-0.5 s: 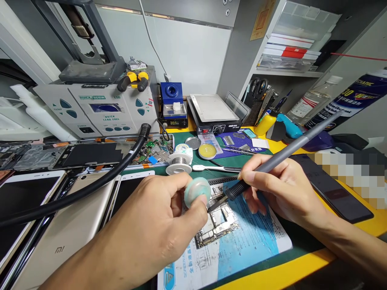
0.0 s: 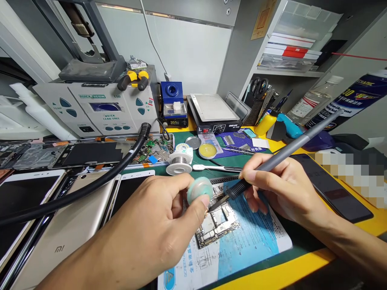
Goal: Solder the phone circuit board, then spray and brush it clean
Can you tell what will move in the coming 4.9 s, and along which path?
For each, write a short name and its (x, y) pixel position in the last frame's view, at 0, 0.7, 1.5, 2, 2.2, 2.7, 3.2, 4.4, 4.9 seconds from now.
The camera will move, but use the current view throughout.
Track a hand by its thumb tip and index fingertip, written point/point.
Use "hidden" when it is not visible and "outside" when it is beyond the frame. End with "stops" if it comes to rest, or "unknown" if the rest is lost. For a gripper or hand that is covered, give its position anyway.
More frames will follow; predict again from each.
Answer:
grey-handled soldering iron: (272, 163) (271, 163) (271, 163) (274, 152) (275, 150) (273, 151) (270, 158) (274, 165) (275, 165)
green desoldering wick spool: (200, 192) (197, 192) (198, 192) (186, 176) (187, 177) (189, 179) (194, 186) (197, 192) (197, 193)
left hand: (207, 194)/(185, 220) (208, 196)/(181, 220) (211, 196)/(186, 222) (196, 173)/(185, 204) (197, 174)/(184, 204) (200, 177)/(179, 208) (207, 187)/(179, 212) (206, 195)/(177, 220) (201, 195)/(177, 221)
right hand: (242, 174)/(248, 184) (244, 175)/(249, 185) (243, 172)/(249, 180) (252, 158)/(257, 164) (249, 158)/(254, 164) (249, 158)/(254, 165) (247, 165)/(256, 175) (243, 175)/(250, 187) (241, 173)/(250, 186)

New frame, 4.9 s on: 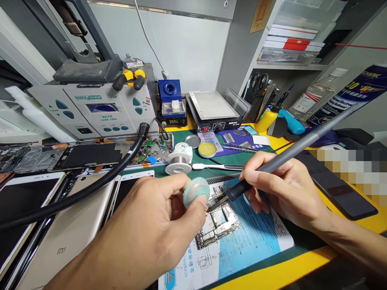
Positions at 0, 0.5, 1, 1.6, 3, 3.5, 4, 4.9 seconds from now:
grey-handled soldering iron: (276, 163) (277, 163) (277, 163) (278, 163) (284, 190) (286, 190) (286, 192) (283, 188)
left hand: (201, 195)/(177, 221) (201, 194)/(177, 220) (201, 194)/(179, 218) (201, 194)/(180, 220) (204, 195)/(181, 217) (201, 195)/(181, 219) (200, 195)/(178, 220) (202, 192)/(188, 213)
right hand: (241, 172)/(251, 185) (242, 173)/(250, 185) (244, 173)/(253, 185) (243, 173)/(253, 185) (255, 199)/(250, 207) (259, 199)/(254, 210) (260, 197)/(252, 208) (259, 194)/(254, 202)

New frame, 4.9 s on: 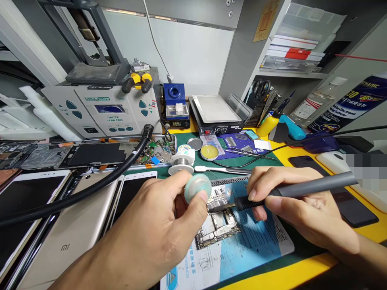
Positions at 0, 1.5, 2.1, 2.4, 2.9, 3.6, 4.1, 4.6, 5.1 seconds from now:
grey-handled soldering iron: (284, 192) (287, 195) (288, 196) (288, 194) (283, 188) (285, 195) (286, 195) (280, 191) (280, 171)
green desoldering wick spool: (198, 188) (200, 192) (200, 192) (200, 192) (196, 185) (197, 185) (197, 186) (196, 186) (194, 180)
left hand: (204, 193)/(190, 214) (203, 194)/(185, 219) (203, 195)/(184, 220) (205, 194)/(185, 219) (206, 188)/(185, 213) (208, 191)/(186, 211) (206, 195)/(185, 213) (209, 192)/(187, 212) (205, 184)/(186, 208)
right hand: (260, 197)/(256, 205) (260, 201)/(255, 212) (259, 201)/(253, 212) (260, 200)/(256, 210) (264, 192)/(260, 198) (260, 201)/(255, 210) (260, 201)/(255, 211) (254, 191)/(251, 199) (248, 177)/(248, 186)

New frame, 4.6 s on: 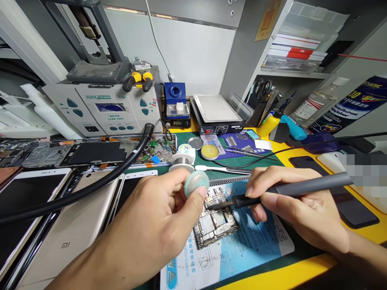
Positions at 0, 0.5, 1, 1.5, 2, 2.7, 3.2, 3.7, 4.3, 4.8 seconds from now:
grey-handled soldering iron: (281, 191) (281, 171) (282, 172) (281, 170) (278, 166) (274, 154) (262, 152) (267, 138) (191, 65) (176, 76)
green desoldering wick spool: (197, 185) (193, 180) (196, 184) (196, 184) (193, 182) (181, 167) (179, 170) (154, 144) (144, 135) (140, 132)
left hand: (209, 192)/(187, 212) (206, 183)/(186, 208) (206, 190)/(182, 212) (206, 189)/(184, 212) (206, 186)/(189, 209) (196, 178)/(184, 196) (194, 179)/(183, 193) (139, 141)/(145, 160) (119, 126)/(136, 137) (113, 121)/(131, 132)
right hand: (254, 191)/(252, 199) (248, 177)/(249, 186) (245, 181)/(247, 192) (244, 179)/(246, 189) (248, 172)/(252, 180) (254, 159)/(251, 167) (243, 147)/(238, 162) (250, 133)/(238, 133) (171, 65)/(178, 68) (162, 70)/(170, 75)

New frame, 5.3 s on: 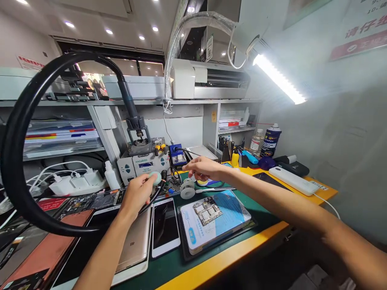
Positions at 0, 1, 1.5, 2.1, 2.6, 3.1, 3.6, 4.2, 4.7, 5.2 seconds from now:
green desoldering wick spool: (155, 178) (159, 211) (159, 211) hidden hidden hidden hidden hidden hidden hidden
dark blue spray can with red straw: (270, 141) (270, 141) (269, 143) (352, 157) (328, 253) (310, 261) (304, 253) (304, 251) stops
left hand: (157, 174)/(156, 180) (160, 203)/(148, 216) unknown
right hand: (182, 168)/(181, 169) (282, 138)/(284, 136) (268, 127)/(270, 126) (317, 140)/(357, 118) (286, 238)/(276, 197) (270, 243)/(256, 209) (262, 235)/(249, 204) (263, 230)/(250, 203) (262, 228)/(249, 205) (261, 227)/(248, 206)

